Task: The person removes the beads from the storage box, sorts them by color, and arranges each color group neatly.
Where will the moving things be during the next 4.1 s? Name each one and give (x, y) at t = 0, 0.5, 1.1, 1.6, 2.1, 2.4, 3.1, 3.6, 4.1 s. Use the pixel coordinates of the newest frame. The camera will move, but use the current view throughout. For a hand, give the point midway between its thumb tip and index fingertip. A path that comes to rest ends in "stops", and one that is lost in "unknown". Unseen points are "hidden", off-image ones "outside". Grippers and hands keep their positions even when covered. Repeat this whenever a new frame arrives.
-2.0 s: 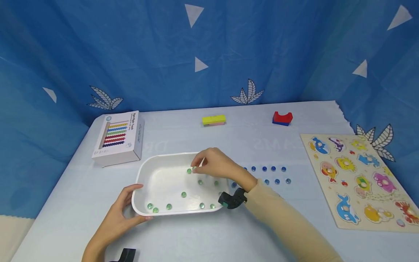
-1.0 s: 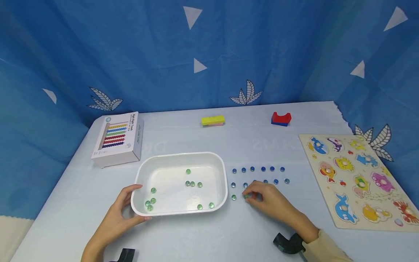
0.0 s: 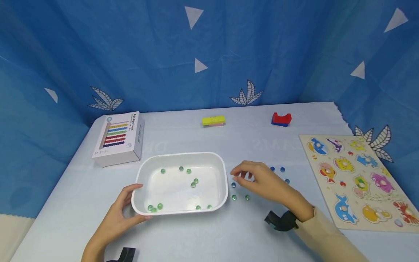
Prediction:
green glass bead: (196, 181) (196, 181) (193, 172) (257, 185) (261, 195) (260, 195) stops
right hand: (231, 179) (194, 180) (192, 175) (255, 189) (259, 200) (258, 199) (257, 200) (261, 195) (257, 182)

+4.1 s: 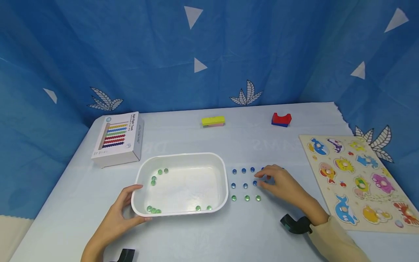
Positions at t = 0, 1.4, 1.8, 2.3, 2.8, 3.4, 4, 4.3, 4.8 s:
right hand: (257, 182) (266, 185) (266, 188) (272, 182) (258, 186) (255, 188) (283, 183) (268, 183) (254, 187)

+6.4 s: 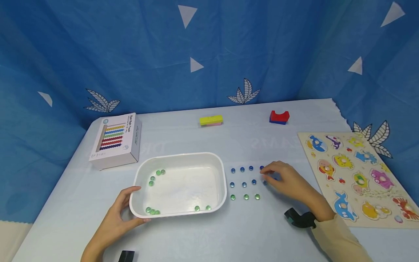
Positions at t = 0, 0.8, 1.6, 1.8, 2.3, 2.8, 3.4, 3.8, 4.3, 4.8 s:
light blue glass bead: hidden (281, 188) (284, 181) stops
right hand: (263, 178) (281, 171) (285, 184) (286, 185) (287, 184) (287, 184) (284, 182) (276, 183) stops

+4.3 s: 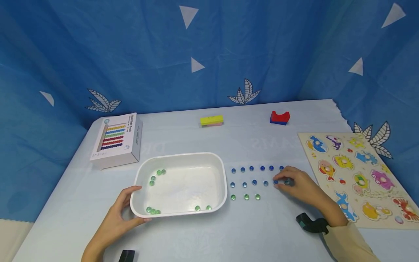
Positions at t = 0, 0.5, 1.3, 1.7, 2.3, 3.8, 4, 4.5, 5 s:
green glass bead: hidden hidden hidden hidden hidden (145, 195) (154, 180) (232, 170) (273, 192)
right hand: (276, 185) (276, 186) (276, 187) (276, 187) (281, 178) (142, 198) (152, 186) (230, 173) (273, 196)

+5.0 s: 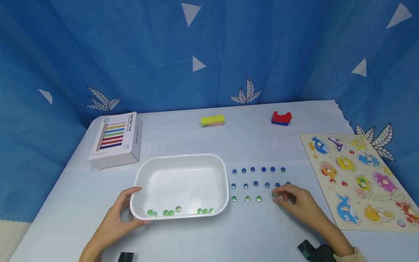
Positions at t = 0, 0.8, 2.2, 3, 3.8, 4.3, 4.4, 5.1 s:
green glass bead: hidden hidden hidden (184, 210) (249, 184) (290, 196) (286, 198) (282, 197)
right hand: (274, 198) (270, 202) (207, 191) (191, 216) (247, 186) (290, 200) (286, 201) (280, 200)

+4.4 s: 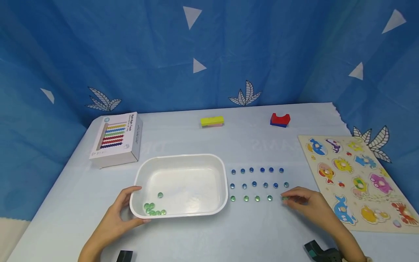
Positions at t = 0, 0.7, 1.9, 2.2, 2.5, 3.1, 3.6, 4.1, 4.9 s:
right hand: (284, 201) (278, 200) (280, 201) (280, 201) (280, 201) (279, 200) (229, 188) (148, 201) (152, 219)

